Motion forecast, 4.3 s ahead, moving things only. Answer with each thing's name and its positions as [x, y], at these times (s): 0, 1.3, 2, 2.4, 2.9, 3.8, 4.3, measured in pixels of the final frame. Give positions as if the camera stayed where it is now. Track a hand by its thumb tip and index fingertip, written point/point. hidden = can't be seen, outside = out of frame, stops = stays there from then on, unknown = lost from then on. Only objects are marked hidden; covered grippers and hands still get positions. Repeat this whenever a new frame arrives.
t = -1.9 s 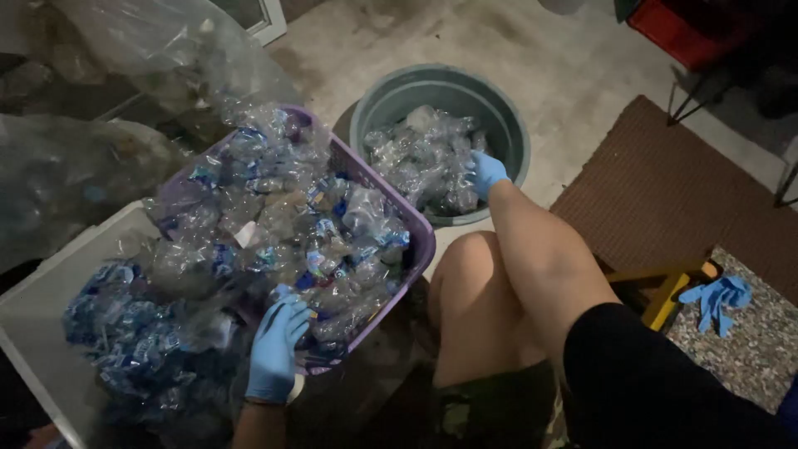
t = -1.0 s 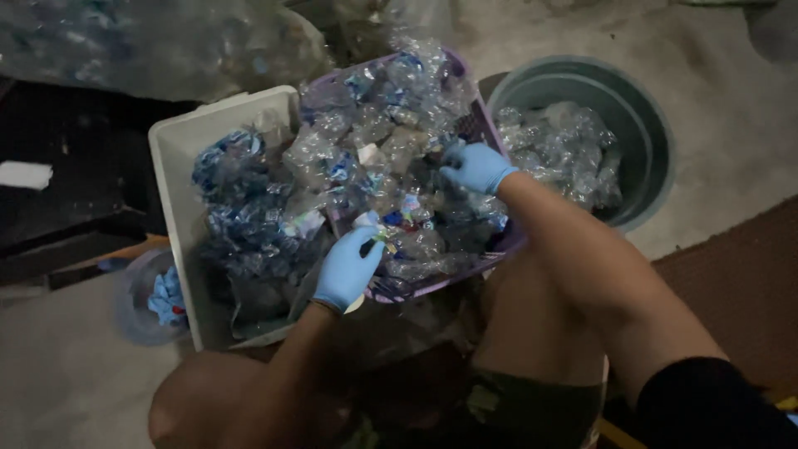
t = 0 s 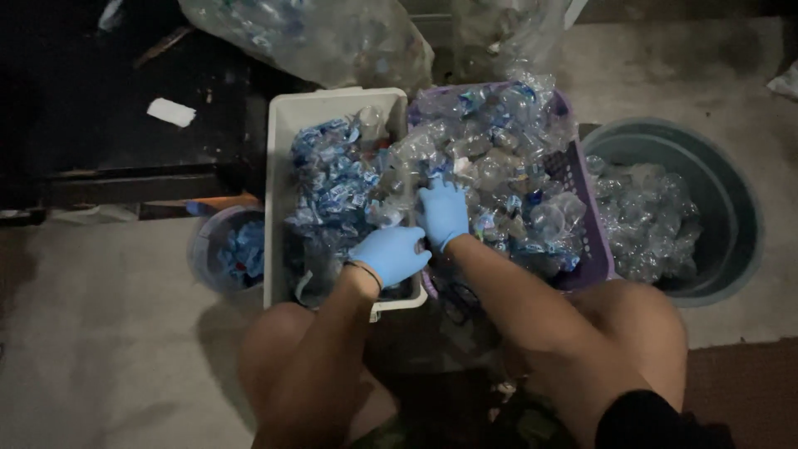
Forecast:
clear plastic bottle: [435, 193] [442, 212] [410, 235] [420, 236] [428, 212] [414, 200] [393, 181]
blue bottle label: [435, 173] [430, 193] [402, 223] [408, 220] [418, 194] [404, 179] [369, 170]
left hand: [431, 252]/[420, 244] [459, 196]/[452, 179] [395, 195]/[397, 207] [400, 173]/[404, 202] [423, 173]/[411, 167] [402, 162]/[391, 157] [362, 155]/[352, 152]
right hand: [420, 212]/[423, 204] [443, 240]/[454, 183] [413, 264]/[421, 255] [416, 269]/[428, 272] [429, 251]/[443, 205] [431, 230]/[435, 218] [450, 286]/[454, 281]

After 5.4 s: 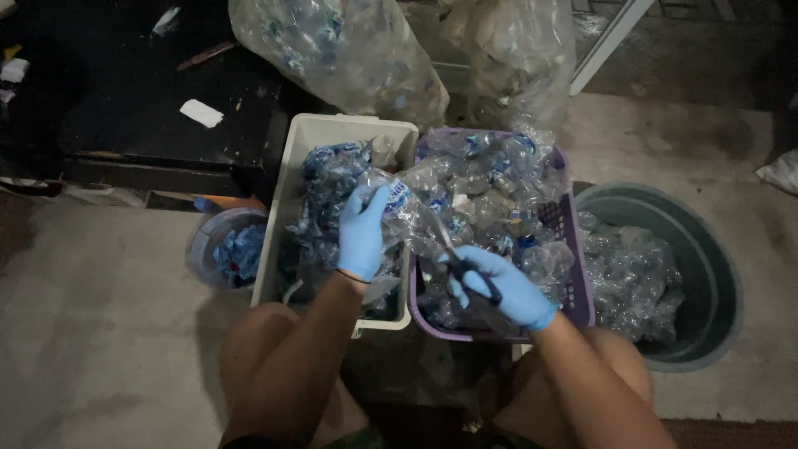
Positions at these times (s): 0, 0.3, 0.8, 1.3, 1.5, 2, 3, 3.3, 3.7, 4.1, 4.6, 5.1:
clear plastic bottle: [405, 212] [401, 210] [401, 209] [406, 210] [408, 211] [408, 212] [402, 211] [417, 225] [447, 243] [446, 242] [447, 249] [449, 252]
dark-handled scissors: [456, 262] [446, 264] [444, 260] [444, 258] [444, 256] [456, 249] [427, 311] [437, 316] stops
blue bottle label: [394, 197] [391, 196] [393, 195] [400, 196] [403, 197] [401, 197] [393, 193] [415, 212] [450, 219] [451, 226] [437, 230] [448, 226]
left hand: [396, 185]/[383, 181] [388, 183]/[374, 178] [394, 187]/[377, 180] [398, 191]/[382, 184] [406, 190]/[389, 183] [396, 195]/[383, 187] [389, 190]/[375, 187] [414, 204]/[411, 193] [445, 230]/[417, 207] [440, 231]/[437, 225] [412, 215]/[413, 213] [446, 229]/[440, 219]
right hand: [459, 273]/[441, 261] [444, 273]/[435, 264] [443, 269]/[434, 259] [443, 267]/[430, 260] [444, 264]/[430, 255] [451, 260]/[443, 244] [439, 312]/[444, 308] [456, 231]/[457, 217] [463, 229]/[462, 215] [458, 231]/[454, 224] [465, 225]/[460, 219] [461, 228]/[465, 219]

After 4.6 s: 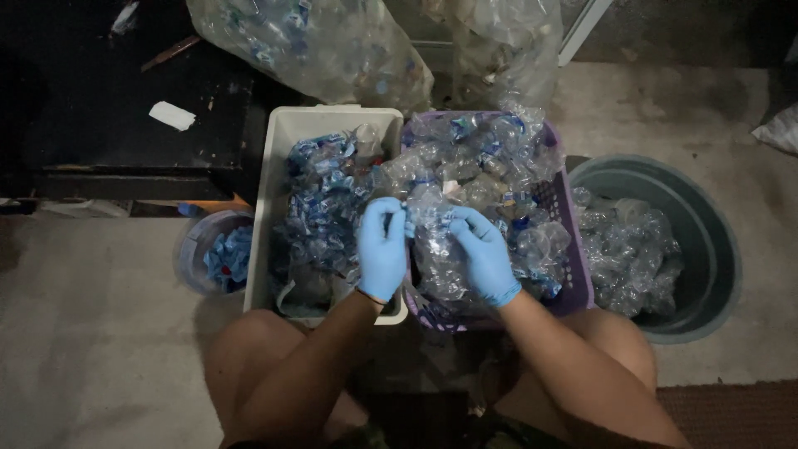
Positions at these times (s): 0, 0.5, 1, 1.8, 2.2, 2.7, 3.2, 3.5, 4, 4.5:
clear plastic bottle: [435, 243] [437, 246] [437, 242] [444, 243] [448, 245] [458, 245] [456, 246] [470, 244] [456, 256] [451, 255]
blue bottle label: [424, 224] [435, 220] [438, 225] [432, 225] [433, 230] [423, 228] [417, 233] [375, 206] [321, 195] hidden
left hand: [397, 210]/[397, 209] [433, 223]/[426, 212] [432, 226]/[423, 215] [421, 221]/[418, 209] [444, 231]/[433, 227] [415, 222]/[421, 208] [439, 234]/[439, 233] [387, 208]/[379, 202] [357, 212]/[314, 175] [331, 202]/[324, 187]
right hand: [453, 217]/[447, 212] [449, 221]/[452, 210] [427, 247]/[429, 214] [445, 219]/[443, 203] [443, 224]/[443, 215] [448, 212]/[446, 207] [447, 218]/[443, 202] [470, 217]/[470, 205] [447, 226]/[455, 221] [444, 228]/[454, 223]

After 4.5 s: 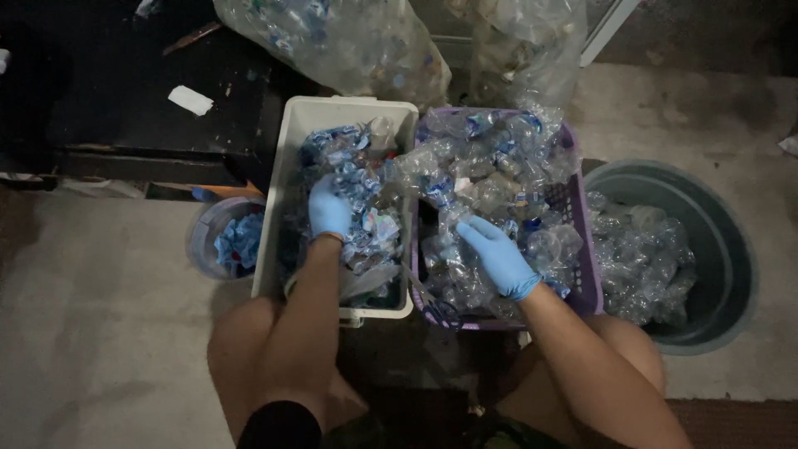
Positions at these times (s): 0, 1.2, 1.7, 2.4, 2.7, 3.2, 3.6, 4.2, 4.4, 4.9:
clear plastic bottle: [459, 252] [405, 246] [414, 243] [439, 222] [550, 180] [649, 247] [636, 244] stops
left hand: [342, 193]/[335, 178] [403, 202]/[408, 219] [413, 202]/[411, 219] [422, 193]/[402, 187] [419, 203]/[422, 186] [456, 255]/[467, 258] [459, 268]/[463, 263] [473, 289]/[476, 279] [471, 296]/[474, 278] [453, 289]/[455, 270]
right hand: [454, 224]/[464, 219] [390, 290]/[399, 295] [410, 265]/[410, 263] [436, 250]/[452, 231] [539, 205]/[566, 205] [634, 286]/[647, 258] [634, 287]/[637, 266] [601, 208]/[605, 206] [542, 197]/[549, 189] [427, 203]/[446, 174]

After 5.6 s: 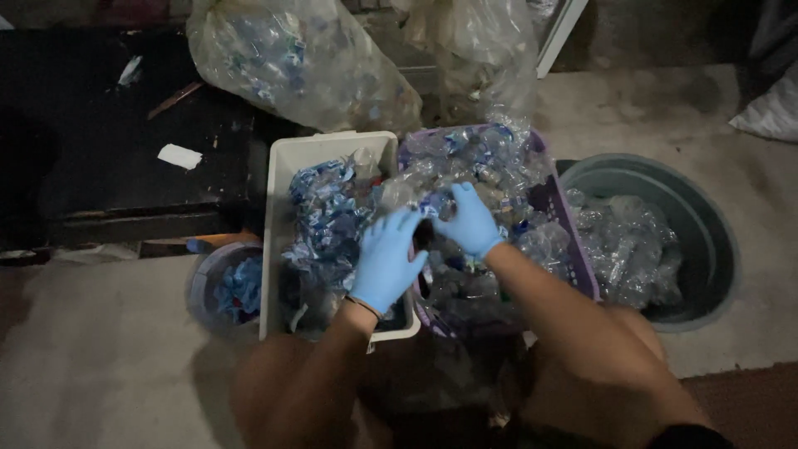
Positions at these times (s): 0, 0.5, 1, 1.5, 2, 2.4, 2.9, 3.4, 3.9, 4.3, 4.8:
clear plastic bottle with blue label: [436, 215] [453, 234] [444, 254] [454, 264] [462, 253] [462, 250] [465, 249] [463, 249] [447, 247] [381, 231] [378, 231]
left hand: [426, 254]/[422, 213] [459, 254]/[449, 229] [457, 259]/[462, 267] [469, 289]/[472, 278] [475, 292]/[464, 272] [463, 280]/[454, 254] [460, 280]/[458, 278] [469, 279]/[456, 283] [472, 265]/[452, 235] [392, 210]/[384, 206] [395, 217]/[378, 204]
right hand: [431, 222]/[441, 194] [463, 242]/[481, 191] [448, 222]/[453, 223] [459, 259]/[440, 215] [452, 215]/[460, 225] [455, 216]/[460, 223] [458, 206]/[463, 222] [468, 210]/[475, 223] [442, 222]/[448, 215] [457, 255]/[456, 248] [444, 326]/[449, 323]

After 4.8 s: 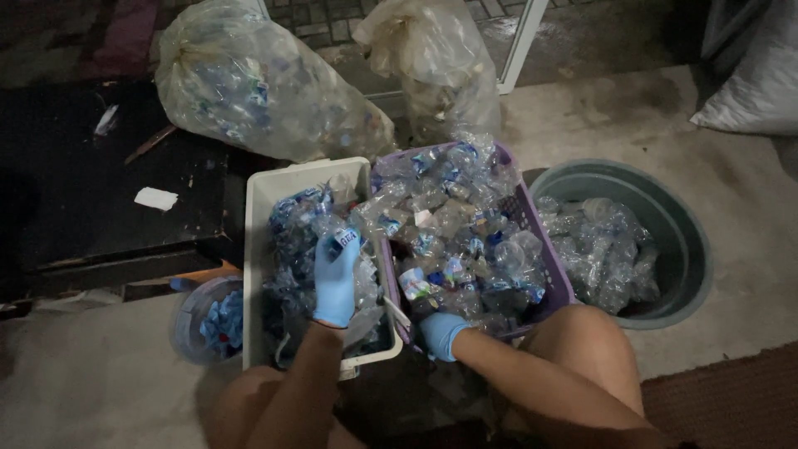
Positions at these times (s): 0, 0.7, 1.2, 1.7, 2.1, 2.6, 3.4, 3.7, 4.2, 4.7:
dark-handled scissors: [414, 331] [425, 261] [427, 254] [420, 265] [401, 277] [412, 272] [414, 324] [414, 329] [408, 335] [408, 335]
clear plastic bottle with blue label: [348, 253] [340, 249] [358, 249] [365, 242] [362, 235] [357, 239] [352, 240] [355, 242] [372, 258] [406, 258]
left hand: [360, 238]/[344, 227] [346, 232]/[330, 222] [355, 233]/[350, 227] [361, 241]/[355, 215] [358, 237]/[350, 211] [347, 223]/[344, 209] [342, 226]/[340, 214] [341, 230]/[340, 222] [365, 231]/[369, 221] [401, 252]/[380, 234]
right hand: [427, 341]/[432, 337] [434, 255]/[424, 259] [419, 268]/[412, 251] [418, 267]/[405, 264] [412, 292]/[384, 284] [412, 285]/[401, 273] [426, 328]/[426, 320] [421, 341]/[427, 329] [406, 256]/[407, 224] [402, 250]/[409, 212]

